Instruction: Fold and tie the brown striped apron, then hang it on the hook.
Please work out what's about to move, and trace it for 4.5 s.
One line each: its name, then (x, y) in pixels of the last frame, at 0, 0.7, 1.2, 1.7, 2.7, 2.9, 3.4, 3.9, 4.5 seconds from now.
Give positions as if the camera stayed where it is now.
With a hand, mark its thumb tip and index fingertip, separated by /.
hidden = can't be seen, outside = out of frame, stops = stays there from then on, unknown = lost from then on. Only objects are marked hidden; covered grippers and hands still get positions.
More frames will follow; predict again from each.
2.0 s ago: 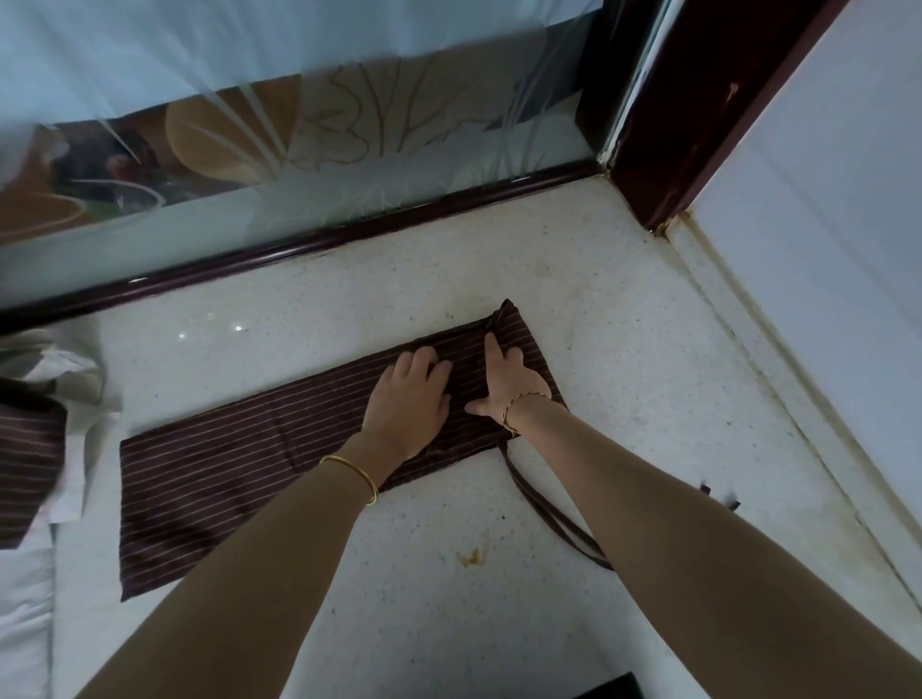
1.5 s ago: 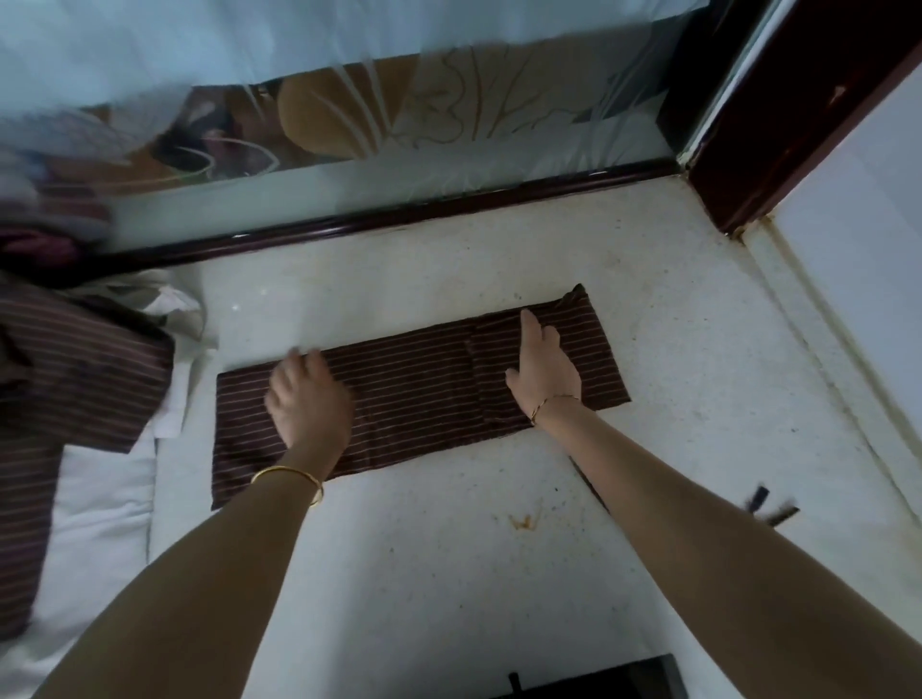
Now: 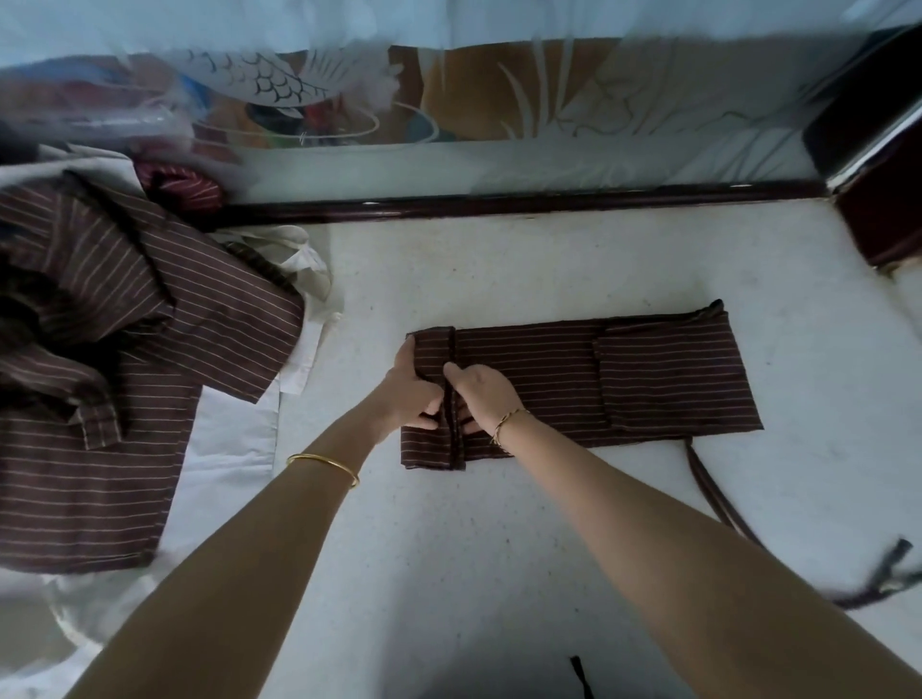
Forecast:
brown striped apron: (579, 383) (582, 383) (582, 383) (589, 381) (614, 379) (615, 379) (625, 374) (673, 383) (676, 406)
left hand: (435, 405)/(422, 332) (430, 374)/(445, 332) (429, 373)/(396, 342) (442, 362)/(429, 348) (490, 333)/(486, 319) (496, 332)/(485, 317) (511, 316)/(530, 319) (563, 418)/(571, 397) (607, 415)/(582, 408)
right hand: (443, 368)/(448, 390) (433, 407)/(462, 382) (452, 410)/(457, 391) (435, 410)/(441, 424) (520, 414)/(536, 403) (523, 435)/(533, 416) (498, 446)/(524, 419) (680, 456)/(674, 449) (725, 481)/(735, 466)

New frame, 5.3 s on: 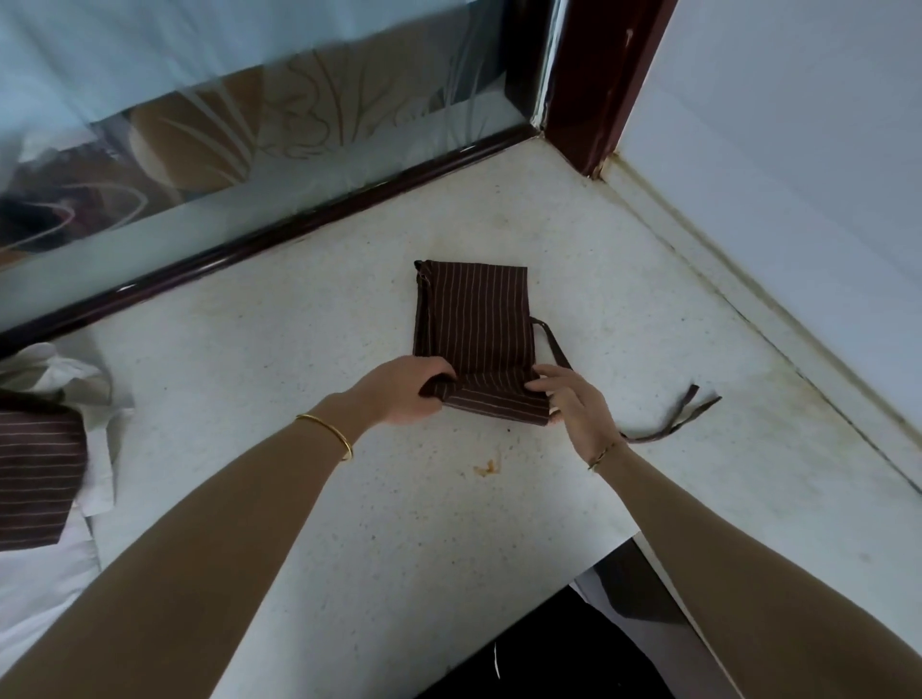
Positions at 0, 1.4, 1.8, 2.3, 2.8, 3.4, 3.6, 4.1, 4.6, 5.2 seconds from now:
brown striped apron: (478, 343) (463, 348) (460, 350) (458, 364) (453, 387) (452, 409) (464, 423) (479, 397) (462, 371) (485, 339)
left hand: (440, 394)/(459, 372) (454, 372)/(468, 351) (435, 380)/(469, 351) (432, 380)/(433, 347) (413, 343)/(416, 358) (445, 385)/(423, 361) (486, 410)/(466, 396) (493, 381)/(491, 355) (476, 350)/(461, 334) (497, 321)/(479, 303)
right hand: (550, 388)/(522, 386) (499, 328)/(524, 316) (482, 312)/(468, 282) (496, 347)/(484, 338) (498, 398)/(486, 405) (511, 406)/(498, 424) (513, 405)/(507, 420) (543, 339)/(533, 326) (510, 324)/(516, 350) (518, 311)/(496, 344)

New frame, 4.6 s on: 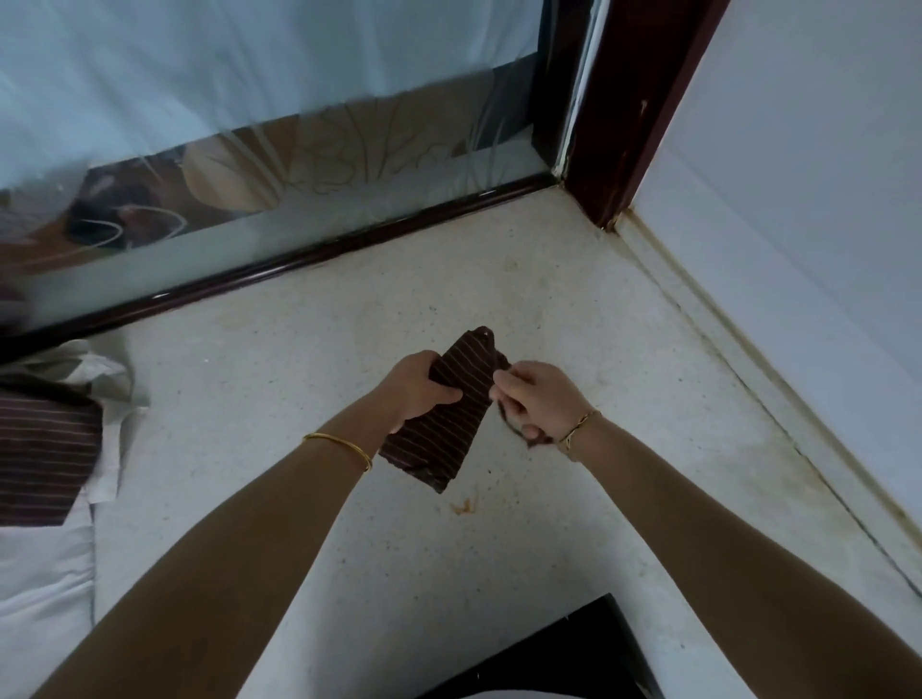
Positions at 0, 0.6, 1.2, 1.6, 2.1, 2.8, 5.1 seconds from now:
brown striped apron: (447, 411) (471, 383) (489, 394) (507, 380) (512, 361) (518, 350) (509, 307)
left hand: (463, 392)/(453, 373) (484, 367)/(471, 347) (484, 284)/(489, 306) (462, 322)/(471, 315) (485, 345)/(496, 345) (495, 346)/(502, 351) (485, 332)/(499, 326)
right hand: (495, 372)/(498, 397) (504, 359)/(481, 389) (508, 374)/(494, 384) (519, 365)/(497, 379) (530, 351)/(494, 362) (535, 338)/(501, 345) (528, 356)/(526, 335)

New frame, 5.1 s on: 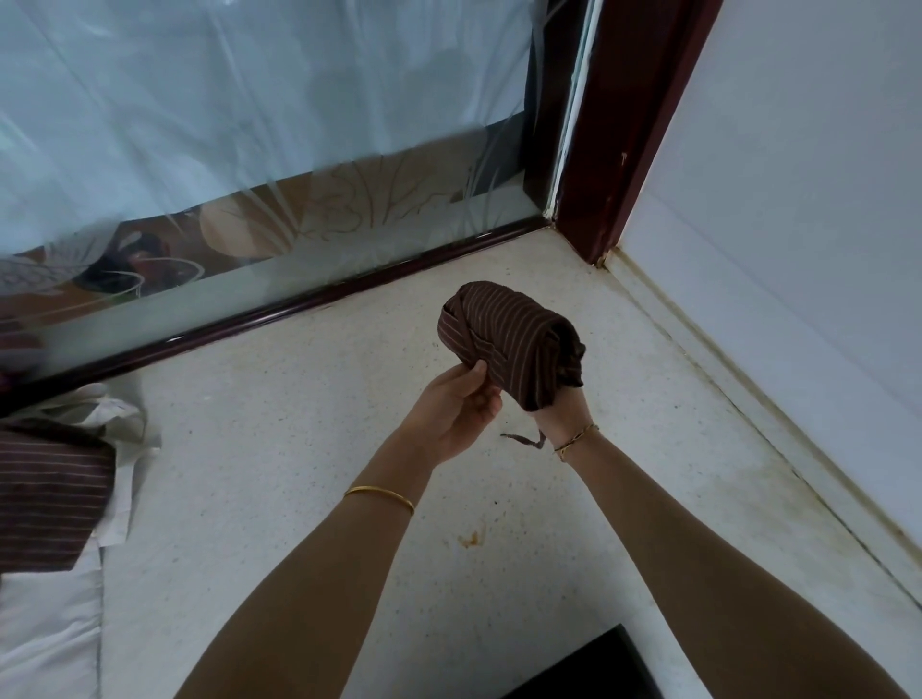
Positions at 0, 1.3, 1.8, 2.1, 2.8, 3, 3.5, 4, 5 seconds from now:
brown striped apron: (509, 342) (490, 365) (483, 450) (481, 462) (488, 469) (487, 470) (487, 476) (497, 476) (502, 478)
left hand: (488, 365)/(501, 360) (468, 394)/(461, 394) (453, 447)/(459, 455) (459, 443)/(452, 458) (511, 457)/(515, 465) (527, 447)/(517, 447) (510, 452)/(504, 446) (511, 453)/(521, 453) (509, 450)/(496, 456)
right hand: (529, 388)/(526, 368) (543, 373)/(529, 362) (493, 437)/(490, 419) (489, 443)/(484, 422) (524, 423)/(521, 434) (548, 411)/(531, 429) (533, 469)/(534, 492) (528, 445)/(511, 438) (541, 443)/(554, 462)

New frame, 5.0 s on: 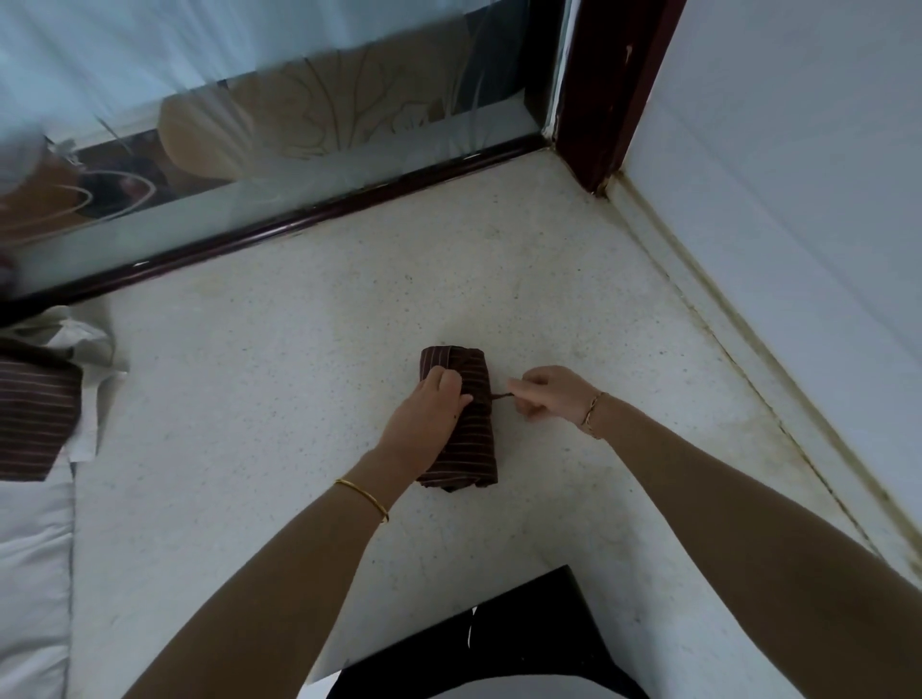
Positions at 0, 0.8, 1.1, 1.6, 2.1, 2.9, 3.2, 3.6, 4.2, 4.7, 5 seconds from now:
brown striped apron: (460, 418) (477, 431) (477, 434) (478, 437) (472, 437) (478, 409) (478, 407) (481, 407) (483, 406) (479, 403) (475, 389)
left hand: (468, 389)/(455, 395) (484, 382)/(483, 407) (506, 405)/(505, 400) (497, 394)/(499, 403) (484, 388)/(477, 392) (478, 396)/(484, 391) (491, 398)/(489, 383) (489, 387)/(485, 395) (473, 385)/(477, 383) (461, 399)/(467, 401) (470, 368)/(467, 369)
right hand: (504, 384)/(516, 404) (517, 389)/(530, 400) (521, 374)/(543, 402) (517, 393)/(506, 389) (495, 409)/(490, 405) (496, 405)/(502, 407) (495, 401)/(501, 403) (498, 398)/(499, 398) (524, 398)/(545, 389) (516, 404)/(539, 393) (529, 387)/(530, 374)

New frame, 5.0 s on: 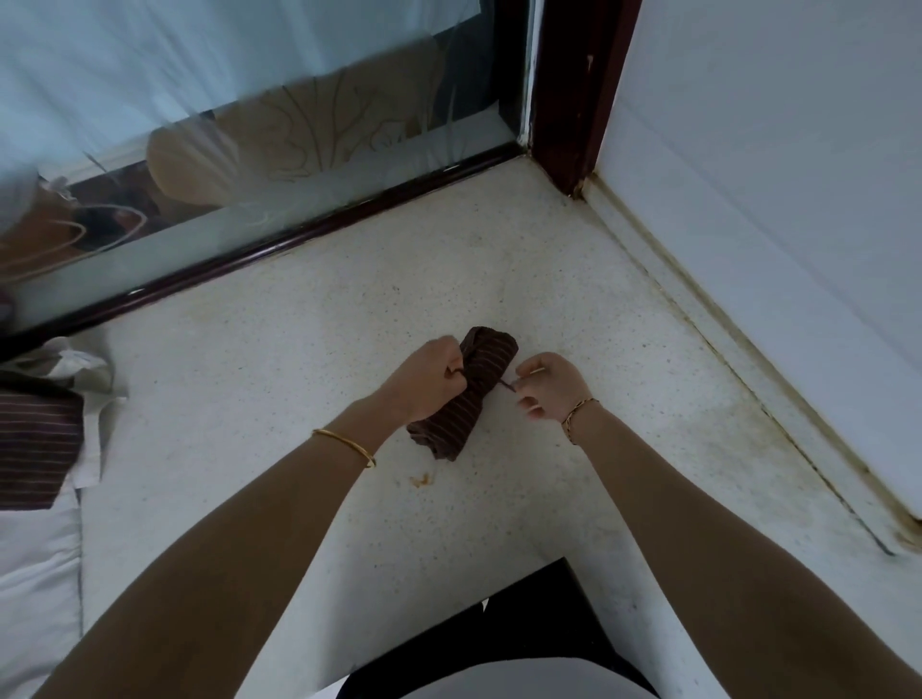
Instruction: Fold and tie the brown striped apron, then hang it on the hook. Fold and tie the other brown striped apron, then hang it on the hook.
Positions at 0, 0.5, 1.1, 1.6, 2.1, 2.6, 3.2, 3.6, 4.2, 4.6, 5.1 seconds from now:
brown striped apron: (464, 392) (584, 188) outside hidden hidden hidden hidden hidden hidden hidden hidden
left hand: (458, 372)/(455, 374) (581, 134)/(583, 126) unknown
right hand: (516, 388)/(516, 375) (646, 175)/(653, 131) outside unknown

